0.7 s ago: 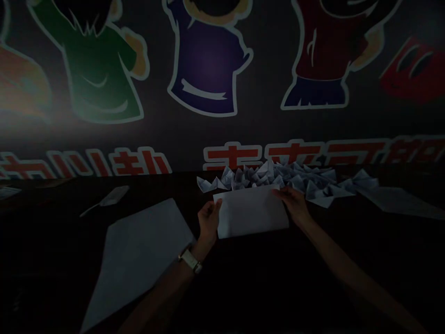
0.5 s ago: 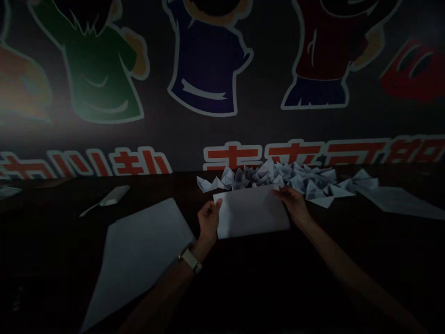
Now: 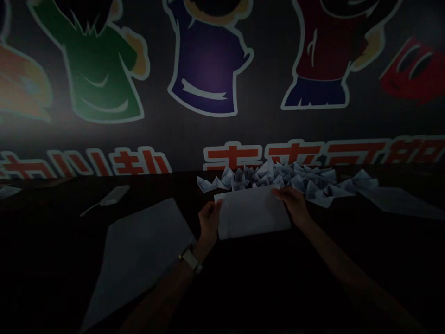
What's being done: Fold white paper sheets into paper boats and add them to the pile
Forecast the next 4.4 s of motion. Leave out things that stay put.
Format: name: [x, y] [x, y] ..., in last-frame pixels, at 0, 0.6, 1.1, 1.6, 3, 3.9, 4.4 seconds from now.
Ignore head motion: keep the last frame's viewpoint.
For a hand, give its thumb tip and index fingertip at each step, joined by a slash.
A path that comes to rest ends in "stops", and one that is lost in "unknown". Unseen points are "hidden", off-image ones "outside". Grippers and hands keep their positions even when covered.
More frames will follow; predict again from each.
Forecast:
white paper sheet: [253, 212] [253, 211] [260, 237] [262, 244] [249, 226] [250, 228] [251, 230]
left hand: [221, 201]/[219, 212] [221, 200]/[217, 212] [210, 210]/[209, 216] [211, 219]/[209, 228] [243, 229]/[240, 220] [281, 262]/[283, 239] [227, 286]/[232, 254]
right hand: [274, 191]/[279, 196] [276, 190]/[286, 190] [304, 210]/[323, 218] [309, 214]/[324, 223] [253, 236]/[249, 234] [280, 273]/[282, 243] [281, 273]/[280, 243]

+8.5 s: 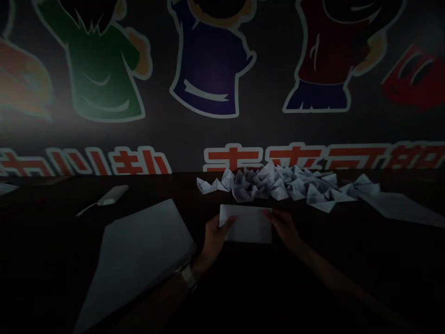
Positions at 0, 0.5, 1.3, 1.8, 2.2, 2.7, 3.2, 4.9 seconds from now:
white paper sheet: [247, 225] [246, 225] [248, 225] [239, 215] [250, 221] [241, 217] [240, 216] [238, 263]
left hand: [234, 218]/[233, 221] [234, 218]/[234, 219] [234, 218]/[235, 218] [226, 213]/[226, 211] [235, 219]/[235, 219] [229, 213]/[229, 211] [227, 213]/[227, 212] [231, 218]/[242, 230]
right hand: [265, 212]/[266, 223] [264, 212]/[271, 225] [265, 211]/[267, 223] [275, 212]/[255, 223] unknown

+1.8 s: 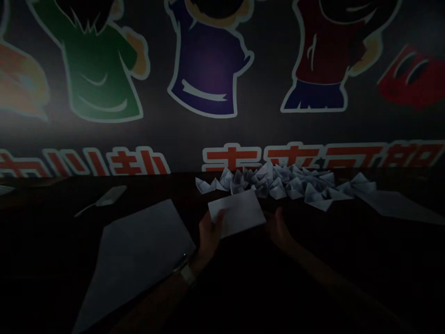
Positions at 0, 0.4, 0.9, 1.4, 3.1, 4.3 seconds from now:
white paper sheet: [238, 214] [248, 220] [240, 216] [238, 215] [236, 262] [247, 236]
left hand: [225, 212]/[225, 210] [234, 219]/[234, 218] [228, 212]/[227, 211] [226, 212]/[226, 212] [229, 217]/[241, 229] [223, 209]/[232, 218]

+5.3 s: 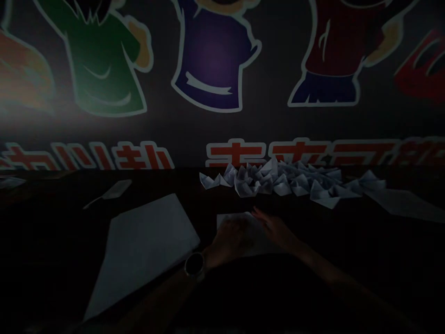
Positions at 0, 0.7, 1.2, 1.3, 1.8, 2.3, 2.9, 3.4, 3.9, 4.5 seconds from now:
white paper sheet: [249, 234] [246, 233] [247, 234] [246, 233] [247, 233] [248, 234] [249, 233] [252, 235] [254, 232] [264, 256]
left hand: [251, 244]/[251, 226] [250, 241]/[247, 220] [248, 239]/[249, 222] [246, 236]/[248, 222] [247, 235]/[248, 218] [248, 236]/[249, 218] [249, 236]/[249, 219] [248, 232]/[247, 220] [247, 235]/[245, 231] [249, 260]/[250, 253]
right hand: [260, 223]/[250, 212] [258, 235]/[245, 226] [258, 236]/[243, 228] [257, 237]/[243, 228] [254, 240]/[244, 229] [253, 223]/[245, 222] [258, 230]/[256, 226] [284, 239]/[286, 238] unknown

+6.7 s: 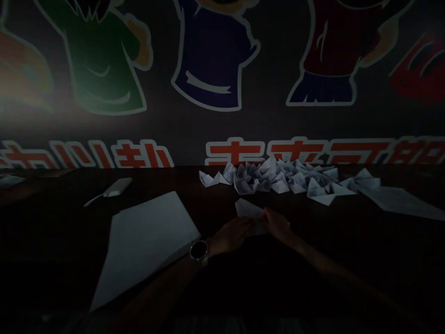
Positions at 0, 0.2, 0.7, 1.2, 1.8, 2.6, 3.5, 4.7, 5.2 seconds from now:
right hand: [262, 217]/[263, 218] [264, 217]/[262, 218] [262, 216]/[262, 217] [261, 216]/[262, 217] [260, 217]/[262, 215] [289, 234]/[278, 219] [257, 263]/[243, 241] [261, 240]/[256, 221] [261, 230]/[257, 226]

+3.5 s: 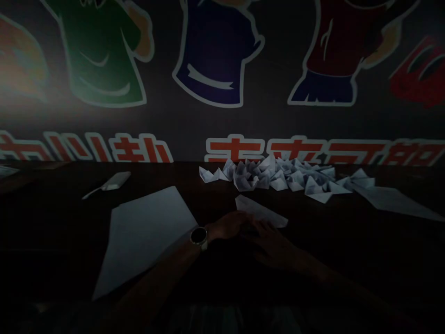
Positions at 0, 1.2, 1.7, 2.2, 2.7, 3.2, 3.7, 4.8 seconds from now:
white paper sheet: [256, 217] [248, 219] [246, 219] [248, 219] [249, 219] [248, 219] [246, 219] [242, 220]
left hand: [243, 226]/[256, 222] [246, 236]/[249, 222] [244, 227]/[249, 224] unknown
right hand: [255, 257]/[242, 236] [259, 235]/[255, 217] [259, 225]/[255, 222] [259, 220]/[257, 220] [260, 220]/[259, 220] [261, 218]/[254, 216] [256, 242]/[246, 223] unknown

